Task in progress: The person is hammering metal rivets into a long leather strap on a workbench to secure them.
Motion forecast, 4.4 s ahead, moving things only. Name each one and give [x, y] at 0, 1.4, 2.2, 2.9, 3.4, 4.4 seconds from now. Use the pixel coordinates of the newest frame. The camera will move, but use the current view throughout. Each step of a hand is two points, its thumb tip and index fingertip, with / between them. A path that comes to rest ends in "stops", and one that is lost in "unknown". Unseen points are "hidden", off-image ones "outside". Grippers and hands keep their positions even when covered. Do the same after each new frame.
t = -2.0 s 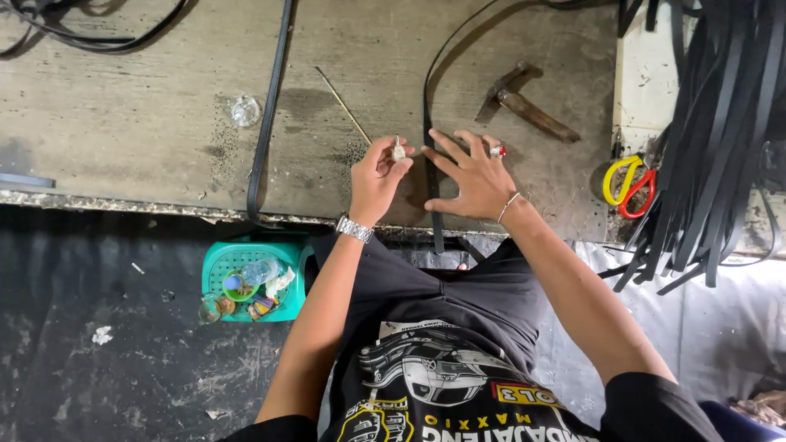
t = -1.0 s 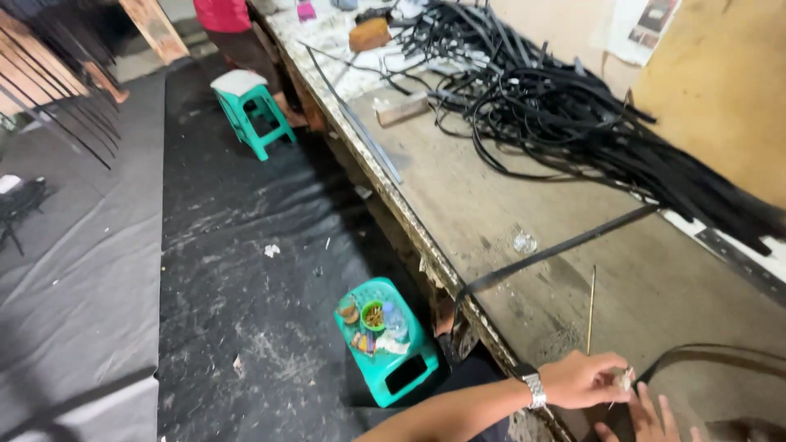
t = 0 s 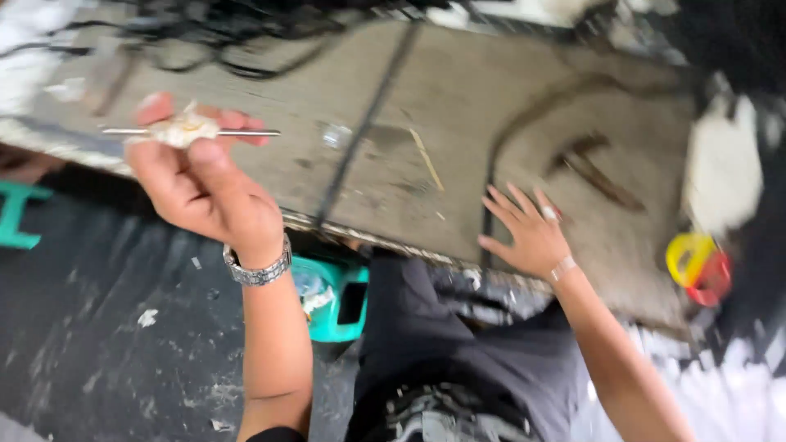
metal punch with white wrapping: [188, 130] [470, 187] [475, 194] [477, 192] [479, 189] [488, 190]
left hand: [197, 147]/[177, 109] [484, 194]/[478, 178] [482, 197]/[492, 196] [485, 195]/[487, 187] [478, 188]/[485, 180] [488, 191]/[492, 185]

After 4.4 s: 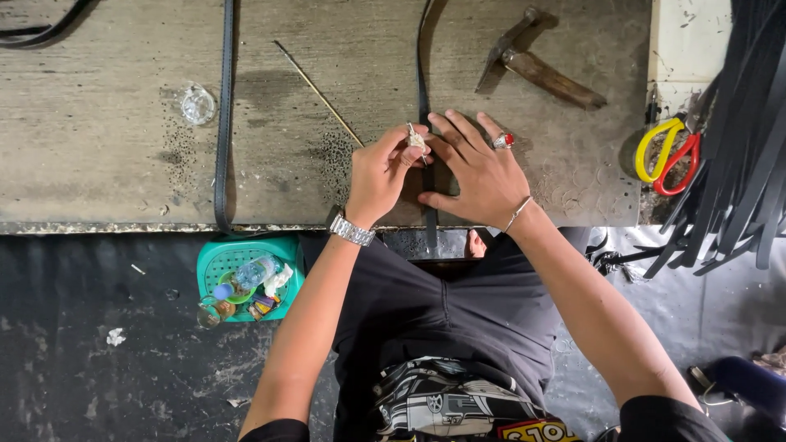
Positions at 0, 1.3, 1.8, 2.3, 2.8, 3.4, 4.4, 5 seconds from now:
wooden-handled hammer: [538, 71] [536, 71] [483, 171] [521, 155] [555, 115] [555, 115] [555, 115] [501, 149]
metal punch with white wrapping: [416, 142] [433, 158] [432, 161] [434, 159] [430, 160] [410, 142] [420, 150] [431, 154]
left hand: [417, 145]/[421, 134] [437, 170]/[441, 152] [435, 169]/[435, 148] [437, 165]/[438, 143] [438, 171]/[436, 150] [419, 147]/[415, 125] [430, 160]/[429, 143] [434, 161]/[433, 145]
right hand: [413, 199]/[424, 135] [536, 93]/[563, 83] [487, 201]/[515, 201] [534, 193]/[550, 215] [473, 163]/[467, 129] [421, 194]/[426, 148] [471, 149]/[477, 111] [500, 180]/[512, 169]

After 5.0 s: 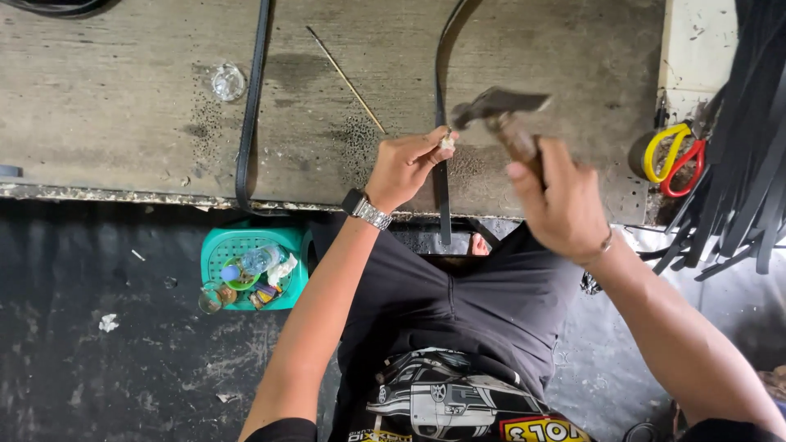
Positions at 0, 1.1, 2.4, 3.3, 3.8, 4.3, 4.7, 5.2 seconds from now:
wooden-handled hammer: [516, 138] [567, 103] [567, 103] [547, 104] [485, 132] [562, 93] [573, 98] [573, 98]
metal punch with white wrapping: [447, 142] [445, 144] [431, 128] [441, 139] [440, 139] [442, 136] [412, 119] [428, 131]
left hand: [449, 149]/[450, 134] [448, 153]/[450, 136] [439, 134]/[438, 116] [444, 144]/[444, 127] [446, 146]/[445, 127] [449, 143]/[447, 126] [414, 123]/[421, 112] [438, 137]/[435, 119]
right hand: [514, 166]/[524, 157] [446, 171]/[443, 121] [432, 184]/[439, 133] [538, 132]/[558, 137] [483, 160]/[507, 154] [556, 129]/[571, 96] [431, 167]/[434, 125] [429, 183]/[439, 136]

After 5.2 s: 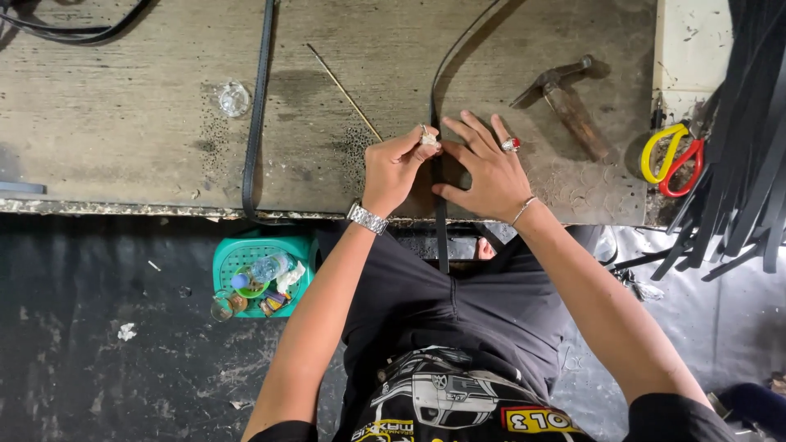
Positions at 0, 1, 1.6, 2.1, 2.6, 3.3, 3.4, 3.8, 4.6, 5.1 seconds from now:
wooden-handled hammer: [569, 108] [569, 108] [489, 156] [524, 120] [568, 90] [568, 90] [568, 90] [568, 90] [568, 90] [527, 116]
metal punch with white wrapping: [429, 140] [438, 146] [443, 152] [443, 147] [435, 146] [421, 136] [422, 138] [425, 137] [434, 144] [438, 145]
right hand: [432, 190]/[441, 144] [525, 128]/[563, 87] [491, 179]/[515, 175] [527, 151]/[551, 168] [460, 167]/[451, 115] [428, 188]/[434, 143] [427, 188]/[434, 140] [428, 188]/[432, 136] [518, 117]/[557, 80] [519, 147]/[535, 147]

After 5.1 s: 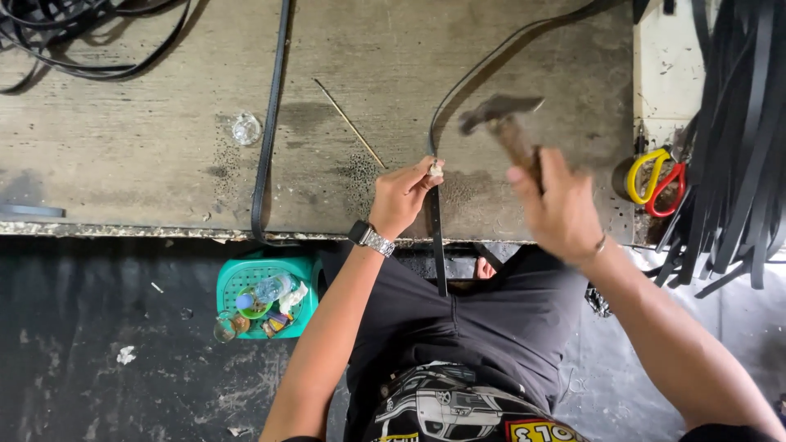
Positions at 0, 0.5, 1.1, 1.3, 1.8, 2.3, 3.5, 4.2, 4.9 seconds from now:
wooden-handled hammer: [516, 144] [479, 168] [558, 122] [558, 122] [558, 122] [558, 122] [558, 122] [556, 116] [483, 159]
metal punch with white wrapping: [436, 169] [439, 169] [434, 169] [420, 157] [390, 148] [395, 151] [423, 161] [431, 164] [437, 169]
left hand: [440, 176]/[439, 162] [441, 177]/[438, 161] [442, 176]/[438, 160] [421, 162]/[428, 161] [392, 149]/[393, 136] [395, 152]/[398, 138] [429, 166]/[428, 151] [436, 169]/[436, 157] [440, 175]/[437, 159]
right hand: [511, 171]/[526, 171] [477, 198]/[500, 194] [471, 169]/[465, 137] [430, 195]/[433, 147] [427, 200]/[426, 146] [419, 208]/[420, 152] [430, 216]/[433, 166] [552, 136]/[573, 116] [485, 186]/[493, 153]

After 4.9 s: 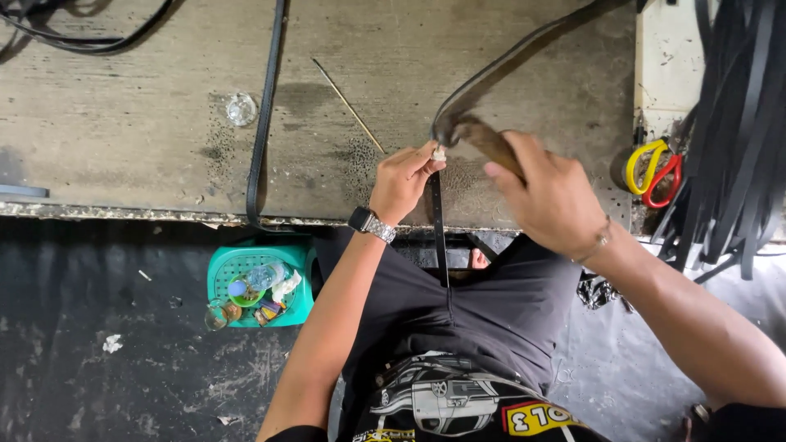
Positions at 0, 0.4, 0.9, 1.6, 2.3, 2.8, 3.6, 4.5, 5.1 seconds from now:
wooden-handled hammer: [489, 142] [543, 119] [578, 122] stops
metal punch with white wrapping: [438, 155] [439, 153] [424, 143] [418, 137] [416, 209] [409, 173] [416, 146] stops
long black leather strap: [436, 125] [436, 125] [436, 125] [442, 110] [429, 100] [421, 116] stops
left hand: [442, 161]/[439, 144] [443, 160]/[440, 141] [431, 150]/[432, 150] [432, 142]/[418, 153] [428, 202]/[429, 215] [430, 170]/[417, 192] [414, 149]/[417, 128] [417, 152]/[421, 136] [418, 153]/[425, 136]
right hand: [489, 171]/[498, 138] [533, 142]/[554, 114] [430, 173]/[434, 128] [428, 175]/[435, 125] [410, 92]/[425, 71] [426, 200]/[421, 160] [422, 200]/[427, 149] stops

